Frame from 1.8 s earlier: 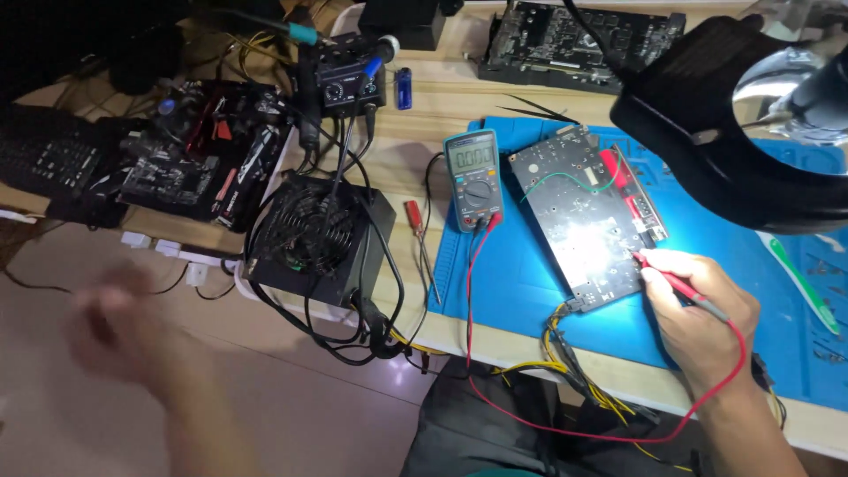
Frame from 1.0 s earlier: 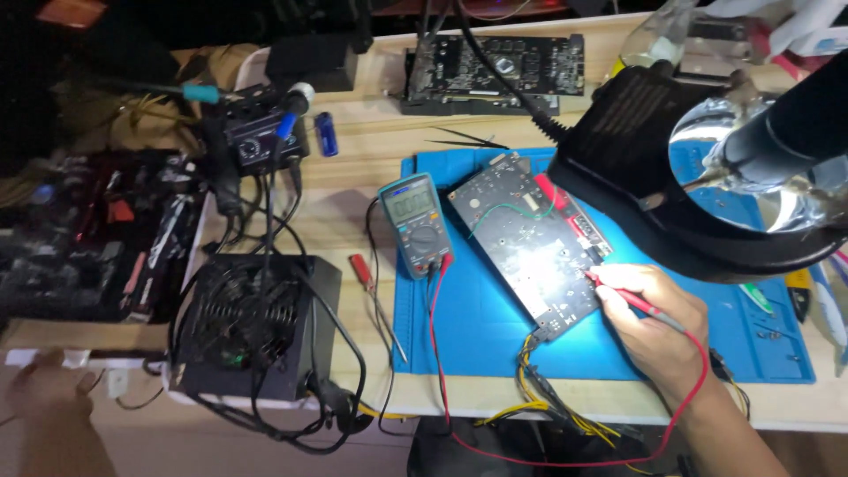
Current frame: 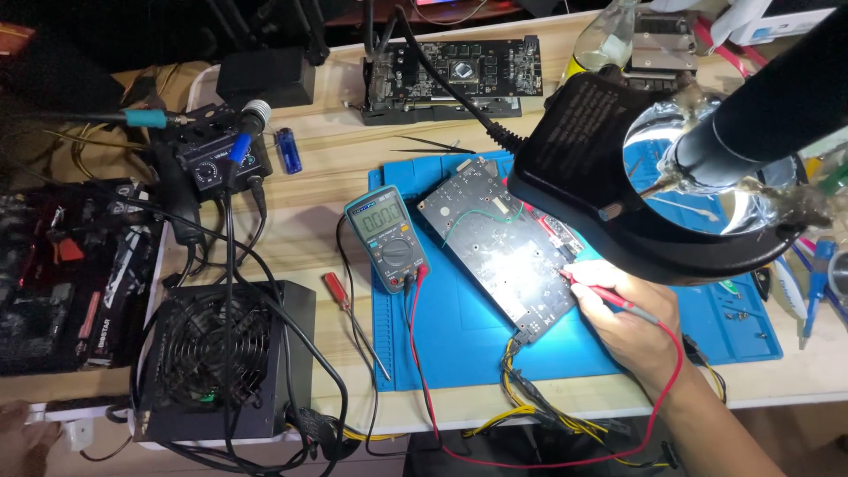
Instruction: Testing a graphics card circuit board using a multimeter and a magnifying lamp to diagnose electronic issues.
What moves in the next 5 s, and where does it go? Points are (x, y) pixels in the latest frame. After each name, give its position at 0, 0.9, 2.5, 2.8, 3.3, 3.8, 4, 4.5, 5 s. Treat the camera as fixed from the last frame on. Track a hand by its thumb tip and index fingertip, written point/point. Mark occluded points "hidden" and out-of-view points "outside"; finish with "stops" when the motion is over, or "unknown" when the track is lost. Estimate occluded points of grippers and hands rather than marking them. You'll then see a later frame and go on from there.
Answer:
graphics card with black backplate: (501, 248) (501, 248) (485, 229) (542, 249) (551, 244) (553, 245) (541, 259) (578, 250) (576, 253)
red multimeter probe: (606, 294) (607, 291) (567, 214) (618, 263) (624, 271) (631, 266) (623, 272) (652, 260) (651, 268)
thin green wire: (476, 212) (476, 212) (476, 212) (476, 212) (476, 212) (474, 202) (503, 195) (493, 215) (495, 189)
left hand: (76, 401)/(52, 389) (45, 371)/(56, 403) outside/(372, 458) (447, 353)/(452, 327) (483, 265)/(488, 270) (450, 213)/(450, 198) (493, 204)/(491, 179) (447, 206)/(426, 178) (500, 216)/(501, 227)
right hand: (581, 284)/(577, 271) (583, 281)/(580, 266) (486, 297)/(539, 211) (556, 325)/(606, 219) (565, 328)/(614, 226) (578, 323)/(614, 224) (574, 331)/(604, 226) (587, 320)/(631, 206) (582, 326)/(641, 219)

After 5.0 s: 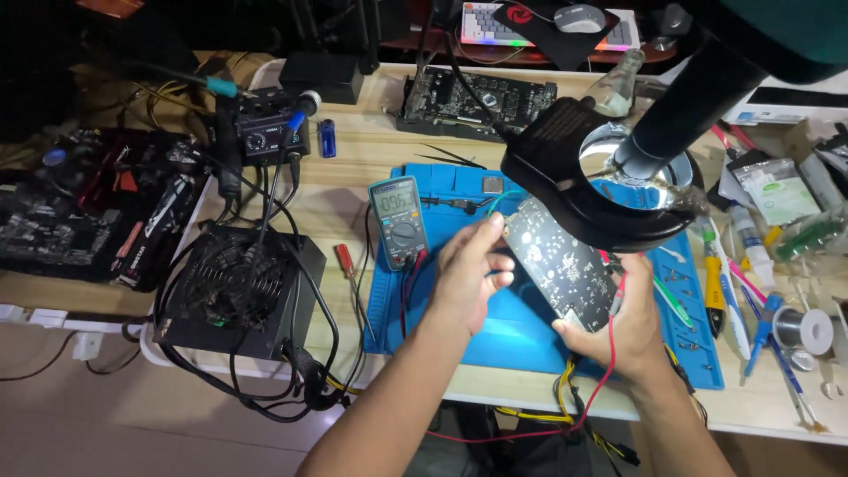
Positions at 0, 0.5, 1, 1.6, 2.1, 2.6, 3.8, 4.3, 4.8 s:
graphics card with black backplate: (559, 262) (549, 262) (551, 260) (540, 258) (534, 258) (530, 259) (535, 277) (538, 278) (530, 275)
red multimeter probe: (620, 288) (614, 288) (614, 288) (601, 290) (596, 293) (589, 289) (604, 282) (606, 315) (607, 290)
thin green wire: (501, 197) (481, 188) (490, 186) (477, 164) (477, 173) (477, 183) hidden hidden hidden
left hand: (501, 217)/(500, 230) (487, 205)/(483, 214) (487, 194)/(470, 188) (479, 165)/(473, 159) (484, 173)/(482, 166) (471, 191)/(450, 159) (47, 320)/(34, 320) unknown
right hand: (555, 329)/(619, 245) (552, 332)/(612, 249) (554, 327)/(613, 250) (547, 325)/(600, 249) (547, 324)/(593, 250) (541, 324)/(579, 244) (548, 331)/(591, 251) (547, 350)/(600, 265) (537, 346)/(600, 262)

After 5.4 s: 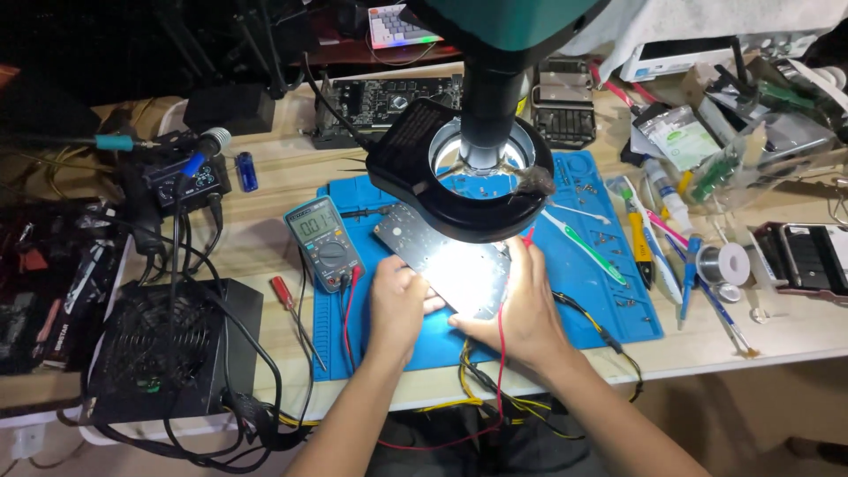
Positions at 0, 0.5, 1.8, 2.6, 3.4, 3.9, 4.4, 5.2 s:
graphics card with black backplate: (444, 258) (434, 256) (423, 255) stops
red multimeter probe: (522, 252) (511, 256) (504, 270) (509, 269) (517, 295) (514, 286) (510, 287) (504, 286)
left hand: (420, 280)/(408, 257) (405, 266)/(391, 249) (409, 275)/(377, 252) (411, 276)/(382, 251) (407, 367)/(396, 348) unknown
right hand: (455, 326)/(506, 233) (481, 311)/(499, 239) (477, 310)/(488, 272) (479, 310)/(489, 271) (505, 295)/(500, 267) (494, 280)/(497, 279) (496, 279)/(489, 270) (489, 279)/(482, 268)

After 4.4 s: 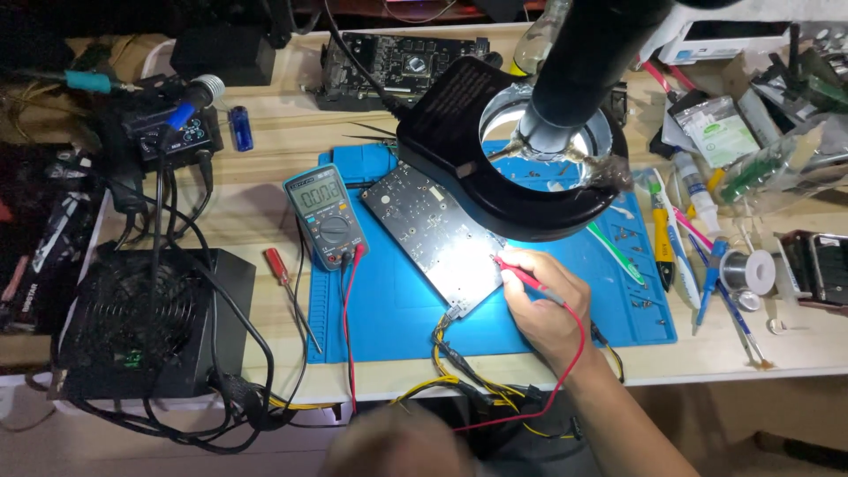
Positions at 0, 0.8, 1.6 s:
left hand: (450, 429)/(484, 466) (454, 320)/(450, 310) (454, 321)/(450, 311)

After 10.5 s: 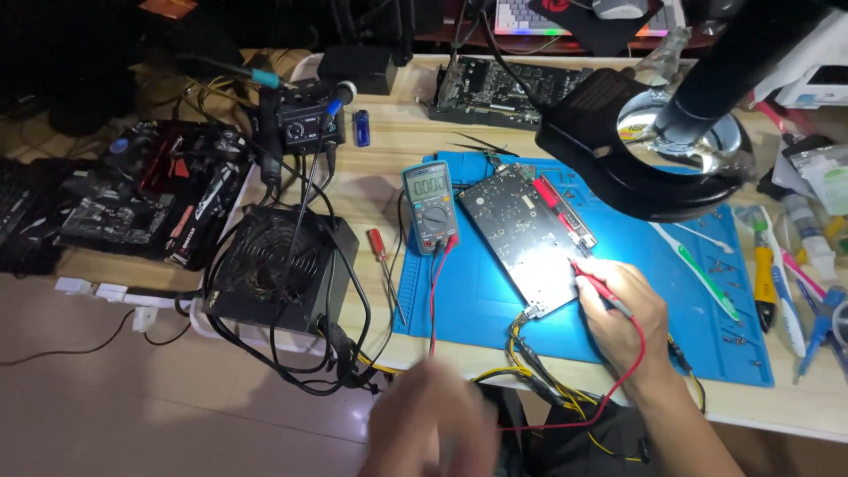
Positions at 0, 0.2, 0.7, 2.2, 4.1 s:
left hand: (464, 423)/(478, 469) (508, 331)/(509, 335) (519, 308)/(508, 308) (532, 310)/(519, 286) (543, 437)/(540, 411)

